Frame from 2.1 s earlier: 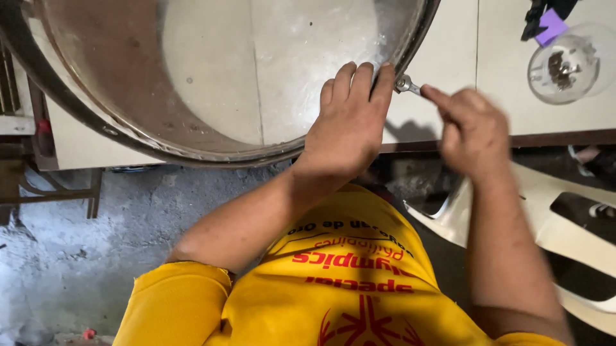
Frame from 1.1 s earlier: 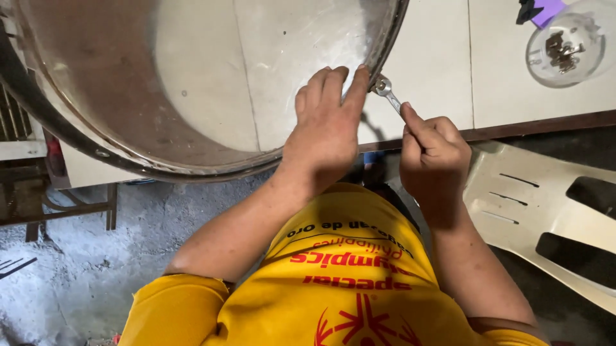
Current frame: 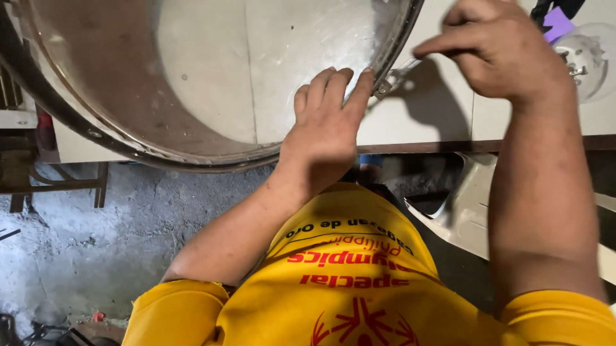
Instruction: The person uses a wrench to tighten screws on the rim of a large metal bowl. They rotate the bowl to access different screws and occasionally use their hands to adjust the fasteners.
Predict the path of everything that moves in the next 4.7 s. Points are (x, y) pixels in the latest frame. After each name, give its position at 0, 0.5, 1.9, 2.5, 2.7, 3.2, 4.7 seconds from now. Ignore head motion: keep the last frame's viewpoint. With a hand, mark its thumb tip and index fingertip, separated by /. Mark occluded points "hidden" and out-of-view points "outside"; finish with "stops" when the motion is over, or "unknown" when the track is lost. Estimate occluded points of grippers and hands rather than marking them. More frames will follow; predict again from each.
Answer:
small silver open-end wrench: (408, 66) (401, 114) (411, 68) (389, 120) (391, 118) (390, 113) (388, 107)
large round metal drum (bowl) with clear head: (212, 53) (211, 44) (208, 57) (199, 55) (197, 59) stops
long metal tension screw: (387, 85) (389, 95) (385, 86) (377, 94) (376, 92) (378, 92) (372, 95)
left hand: (326, 126)/(366, 75) (337, 129)/(368, 74) (325, 124)/(365, 73) (334, 122)/(364, 74) (327, 127)/(358, 81) (309, 138)/(340, 99) (305, 155)/(305, 94)
right hand: (455, 44)/(422, 51) (419, 137)/(412, 119) (442, 62)/(423, 54) (379, 90)/(386, 89) (382, 90)/(387, 90) (376, 93)/(391, 88) (382, 92)/(382, 89)

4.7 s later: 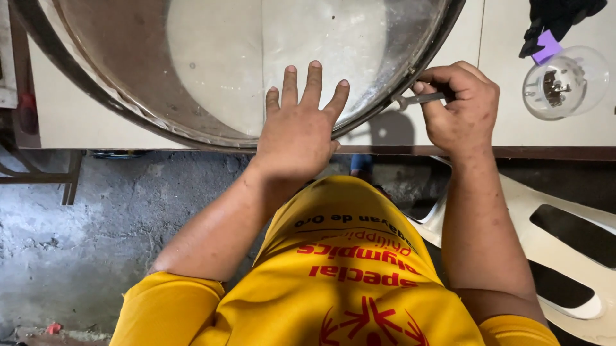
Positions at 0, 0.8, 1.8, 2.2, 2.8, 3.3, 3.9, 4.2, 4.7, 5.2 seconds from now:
small silver open-end wrench: (425, 98) (436, 107) (426, 107) (420, 107) (458, 64) (432, 101) (424, 105) (438, 69) (442, 121) (418, 106)
large round metal drum (bowl) with clear head: (239, 40) (248, 39) (247, 32) (250, 30) (246, 34) (248, 20) (244, 20) (246, 19) (246, 14) (236, 22)
left hand: (338, 143)/(344, 81) (380, 120)/(392, 73) (370, 103)/(402, 66) (374, 104)/(402, 69) (364, 119)/(401, 67) (359, 111)/(409, 57) (372, 109)/(409, 59) (356, 110)/(409, 58) (360, 113)/(408, 61) (354, 121)/(380, 78)
right hand: (420, 83)/(420, 81) (451, 132)/(447, 115) (431, 137)/(432, 119) (422, 131)/(421, 121) (475, 64)/(471, 57) (442, 122)/(444, 110) (431, 128)/(430, 116) (476, 70)/(454, 59) (424, 95)/(440, 84) (414, 83)/(423, 83)

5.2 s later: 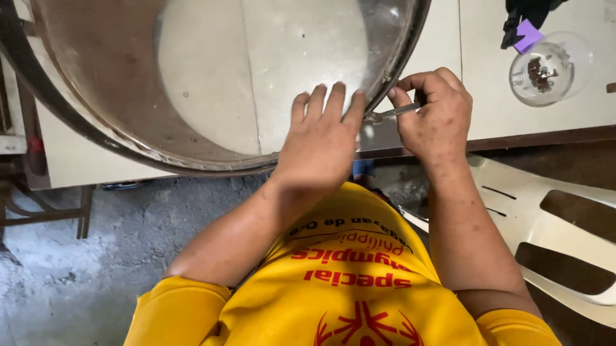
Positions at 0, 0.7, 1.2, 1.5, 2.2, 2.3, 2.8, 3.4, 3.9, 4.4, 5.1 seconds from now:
small silver open-end wrench: (400, 111) (402, 105) (414, 96) (407, 98) (405, 97) (403, 99) (438, 106) (413, 108) (404, 108) (418, 73) (405, 105)
large round metal drum (bowl) with clear head: (216, 55) (219, 80) (223, 85) (226, 80) (213, 67) (212, 66) (209, 66) (223, 61) (230, 61) (223, 65) (221, 65)
left hand: (339, 133)/(359, 89) (325, 136)/(347, 107) (329, 140)/(343, 112) (329, 151)/(346, 111) (338, 162)/(343, 114) (337, 162)/(343, 114) (319, 142)/(341, 131) (338, 129)/(358, 117) (338, 128)/(357, 114) (355, 170)/(357, 113) (344, 129)/(358, 111)
right hand: (394, 90)/(402, 89) (400, 88)/(407, 84) (403, 86)/(408, 85) (396, 89)/(410, 83) (399, 88)/(404, 88) (399, 86)/(402, 87) (448, 122)/(452, 102) (425, 136)/(422, 115) (407, 137)/(400, 119) (455, 72)/(431, 68) (395, 87)/(404, 87)

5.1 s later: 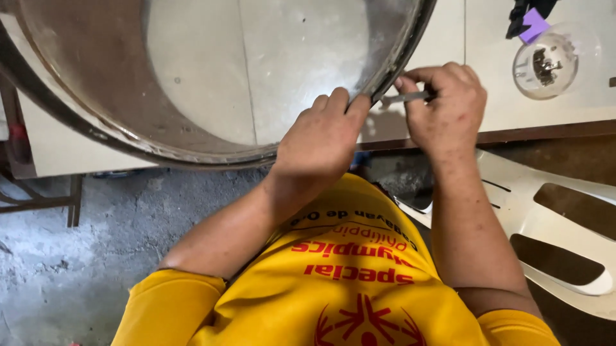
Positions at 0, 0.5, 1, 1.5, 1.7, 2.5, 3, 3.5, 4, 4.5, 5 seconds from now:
small silver open-end wrench: (408, 97) (409, 86) (408, 83) (413, 82) (412, 82) (413, 81) (414, 80) (415, 82) (418, 82) (413, 83) (405, 88)
large round metal drum (bowl) with clear head: (216, 50) (216, 85) (216, 90) (215, 87) stops
left hand: (346, 122)/(361, 103) (320, 138)/(341, 118) (314, 141)/(338, 122) (315, 140)/(339, 122) (315, 139)/(340, 123) (323, 139)/(342, 119) (320, 141)/(339, 121) (317, 140)/(340, 124) stops
right hand: (398, 78)/(408, 78) (402, 76)/(411, 74) (405, 74)/(413, 77) (399, 75)/(410, 70) (405, 74)/(410, 73) (401, 76)/(414, 69) (404, 76)/(415, 72) (403, 79)/(409, 73) (410, 80)/(417, 69) (402, 77)/(414, 74) (404, 79)/(404, 74)

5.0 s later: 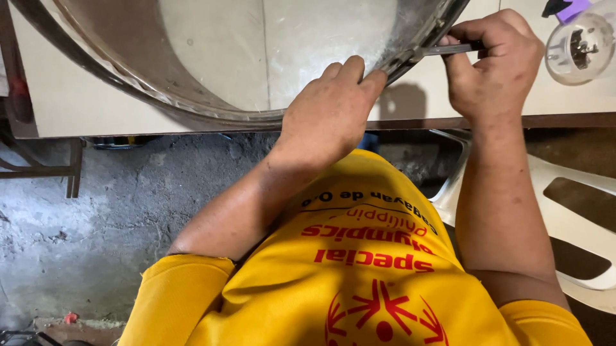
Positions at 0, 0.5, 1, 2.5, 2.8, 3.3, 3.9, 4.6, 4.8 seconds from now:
small silver open-end wrench: (449, 49) (456, 53) (453, 52) (473, 59) (466, 59) (458, 66) (475, 42) (474, 62) (462, 59)
large round metal drum (bowl) with clear head: (243, 29) (242, 29) (244, 29) (254, 21) (256, 19) (261, 18) (260, 22) (253, 17) (249, 16)
right hand: (449, 38)/(450, 33) (438, 37)/(459, 37) (442, 35)/(457, 41) (490, 77)/(486, 63) (485, 88)/(482, 65) (465, 140)/(474, 82) (515, 64)/(498, 41) (440, 47)/(462, 39) (444, 37)/(456, 36)

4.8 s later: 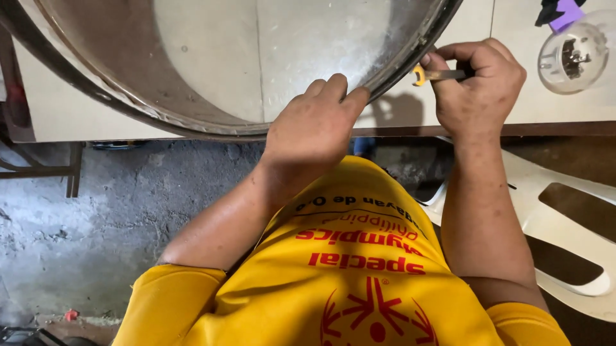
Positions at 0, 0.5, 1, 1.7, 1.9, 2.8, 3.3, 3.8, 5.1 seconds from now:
small silver open-end wrench: (445, 75) (438, 68) (436, 62) (436, 56) (435, 52) (440, 55) (435, 56) (437, 59) (533, 34)
large round metal drum (bowl) with clear head: (231, 35) (232, 44) (230, 44) (230, 45) (232, 48) (229, 45) (229, 44) (229, 43) (230, 35)
long metal tension screw: (429, 54) (431, 55) hidden hidden hidden hidden hidden hidden (483, 46)
left hand: (326, 120)/(356, 99) (332, 117)/(356, 104) (331, 116)/(356, 103) (338, 116)/(359, 100) (337, 116)/(358, 102) (338, 115)/(357, 102) (338, 117)/(359, 100) (338, 115)/(359, 102) (324, 123)/(360, 101)
right hand: (427, 53)/(438, 52) (431, 53)/(438, 49) (436, 56)/(436, 49) (439, 57)/(440, 42) (428, 50)/(442, 48) (425, 60)/(444, 41) (434, 56)/(441, 44) (426, 58)/(443, 51) (504, 42)/(513, 38)

